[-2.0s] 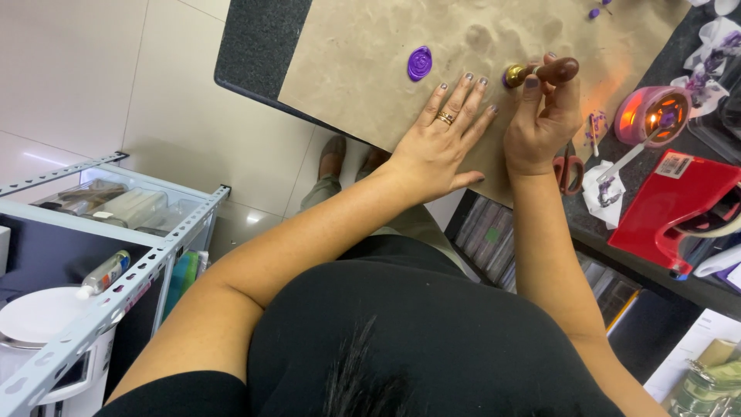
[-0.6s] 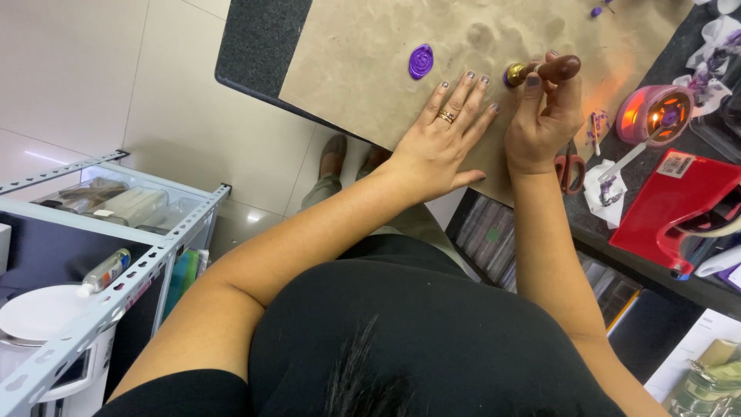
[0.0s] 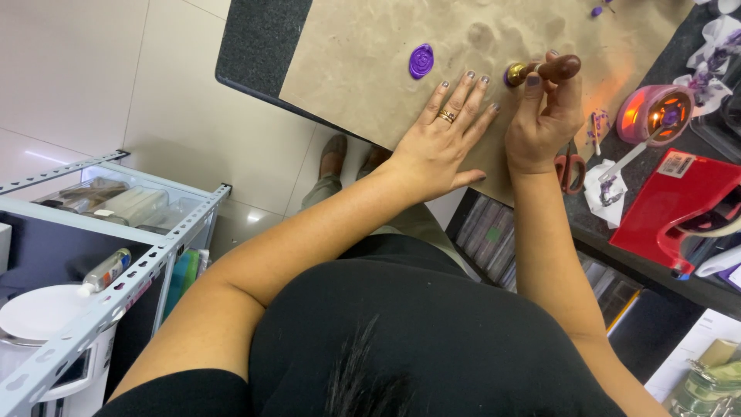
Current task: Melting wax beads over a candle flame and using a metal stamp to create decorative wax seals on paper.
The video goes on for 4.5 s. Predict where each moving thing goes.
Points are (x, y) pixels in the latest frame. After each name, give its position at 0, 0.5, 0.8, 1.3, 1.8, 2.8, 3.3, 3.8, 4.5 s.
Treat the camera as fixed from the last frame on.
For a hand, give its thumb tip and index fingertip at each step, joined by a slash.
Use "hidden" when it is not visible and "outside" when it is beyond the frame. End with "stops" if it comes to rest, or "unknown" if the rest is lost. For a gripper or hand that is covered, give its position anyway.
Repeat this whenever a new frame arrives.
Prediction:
right hand: (538, 76)/(548, 57) (538, 74)/(549, 56) (538, 75)/(546, 57) (539, 74)/(548, 58) (540, 74)/(548, 57) (538, 77)/(550, 55) (529, 92)/(603, 43) (556, 102)/(606, 34) (559, 105)/(613, 45)

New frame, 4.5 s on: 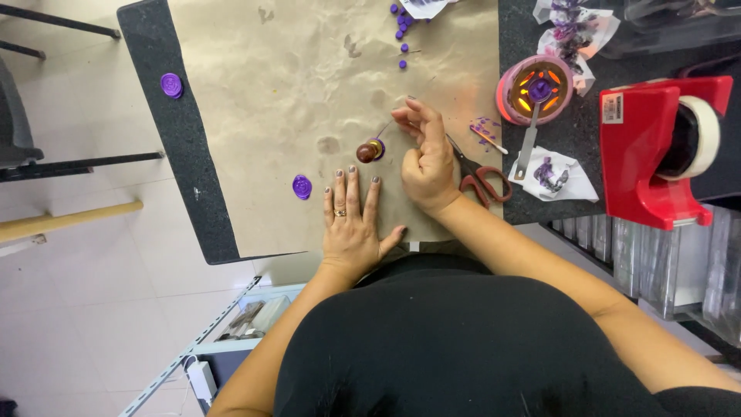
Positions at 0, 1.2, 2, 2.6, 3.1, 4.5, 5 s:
brown kraft paper sheet: (345, 116) (345, 116) (345, 116) (345, 116) (344, 118) (354, 112) (361, 111)
left hand: (406, 228)/(377, 178) (382, 226)/(360, 193) (307, 224)/(266, 188) (301, 219)/(250, 192) (282, 238)/(225, 220) (301, 204)/(271, 192) (304, 208)/(278, 190)
right hand: (418, 153)/(409, 99) (416, 145)/(409, 95) (306, 204)/(276, 180) (311, 197)/(298, 183) (311, 202)/(295, 186) (307, 205)/(289, 187) (309, 196)/(299, 186)

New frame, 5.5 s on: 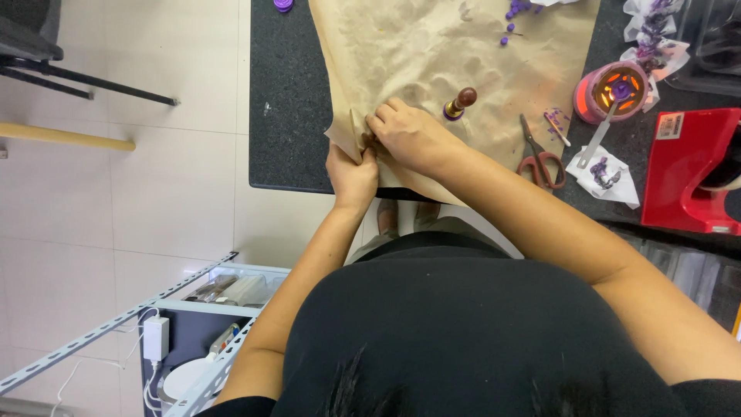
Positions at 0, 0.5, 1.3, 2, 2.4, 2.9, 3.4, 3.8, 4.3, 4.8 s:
oval purple wax seal: hidden hidden hidden hidden hidden (372, 116) (438, 170) (450, 160) (437, 156) (434, 161)
left hand: (370, 152)/(349, 127) (371, 154)/(355, 127) (370, 152)/(355, 124) (369, 152)/(348, 120) (368, 154)/(347, 124) (370, 165)/(336, 149) (419, 161)/(426, 159) (448, 157)/(448, 149) (436, 152)/(433, 141) (418, 148)/(425, 136)
right hand: (381, 133)/(381, 125) (381, 128)/(382, 127) (382, 124)/(382, 123) (383, 110)/(382, 115) (389, 105)/(383, 110) (385, 120)/(373, 110) (446, 176)/(439, 182) (458, 161)/(459, 148) (439, 170)/(438, 165) (441, 161)/(438, 153)

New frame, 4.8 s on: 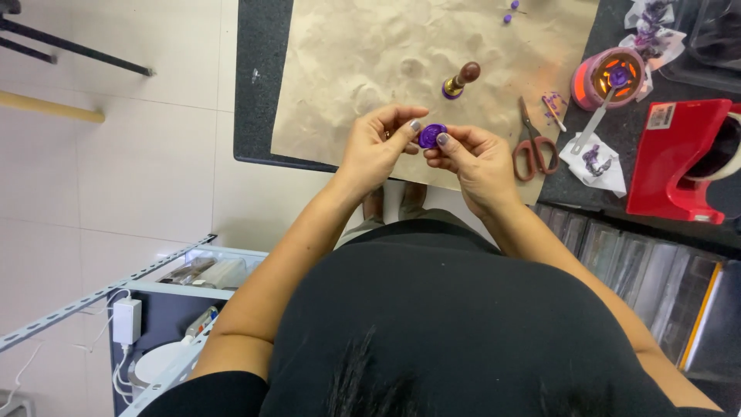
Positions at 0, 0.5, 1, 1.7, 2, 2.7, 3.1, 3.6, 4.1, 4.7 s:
oval purple wax seal: (432, 137) (425, 138) (426, 141) outside outside outside outside outside (356, 24) (358, 4)
left hand: (416, 123)/(424, 110) (421, 139)/(420, 121) (413, 139)/(418, 124) (289, 5)/outside outside outside outside outside (367, 34)/(354, 6) (369, 15)/outside
right hand: (439, 137)/(436, 129) (436, 132)/(430, 131) (447, 129)/(431, 139) (439, 149)/(428, 148) (444, 153)/(434, 153) (447, 161)/(437, 161) (447, 163)/(437, 163) (449, 168)/(439, 167) (439, 169)/(429, 170) (449, 164)/(437, 164)

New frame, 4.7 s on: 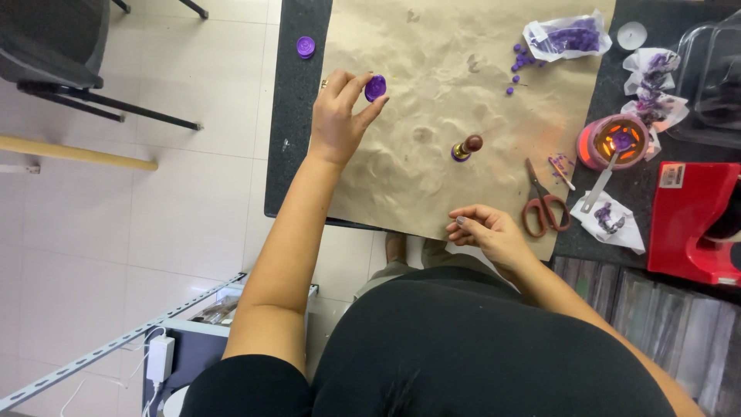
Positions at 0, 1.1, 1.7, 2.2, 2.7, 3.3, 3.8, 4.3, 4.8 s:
oval purple wax seal: (375, 88) (400, 74) (482, 203) (516, 201) (522, 205) (530, 211) (539, 206) (534, 207) (518, 192)
red-handled scissors: (541, 200) (545, 197) (526, 239) (524, 239) (529, 241) (538, 243) (552, 243) (555, 237) (528, 232)
left hand: (385, 96)/(372, 78) (397, 77)/(403, 72) (475, 203)/(471, 196) (509, 198)/(505, 193) (518, 202)/(513, 197) (516, 209)/(551, 193) (534, 210)/(551, 201) (530, 204)/(528, 205) (515, 193)/(512, 196)
right hand: (462, 218)/(451, 217) (547, 219)/(551, 210) (525, 256)/(529, 232) (523, 248)/(523, 231) (523, 246)/(527, 232) (538, 255)/(536, 238) (550, 252)/(544, 238) (557, 245)/(546, 239) (527, 238)/(522, 228)

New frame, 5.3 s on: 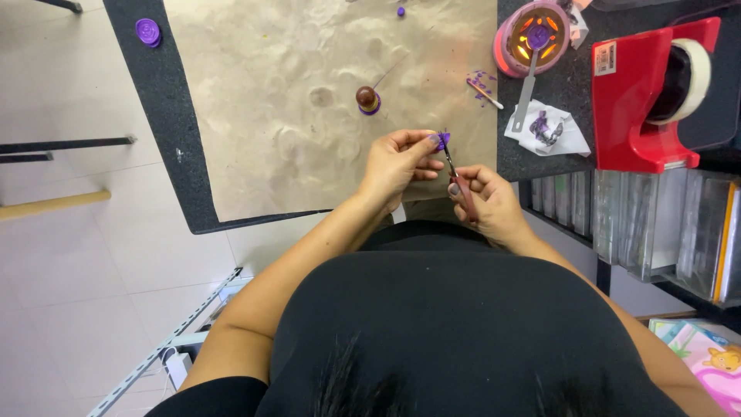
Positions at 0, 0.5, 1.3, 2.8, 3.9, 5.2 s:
oval purple wax seal: (441, 140) (434, 142) (434, 142) (436, 108) (436, 129) (445, 125)
red-handled scissors: (459, 181) (458, 177) (449, 184) (472, 164) stops
left hand: (435, 139)/(434, 138) (425, 138)/(428, 141) (423, 144)/(426, 144) (435, 111)/(433, 112) (430, 139)/(428, 132) (436, 125)/(434, 125)
right hand: (448, 187)/(452, 175) (451, 188)/(454, 179) (437, 189)/(442, 178) (471, 176)/(477, 165) (467, 186)/(466, 172) (471, 180)/(469, 168)

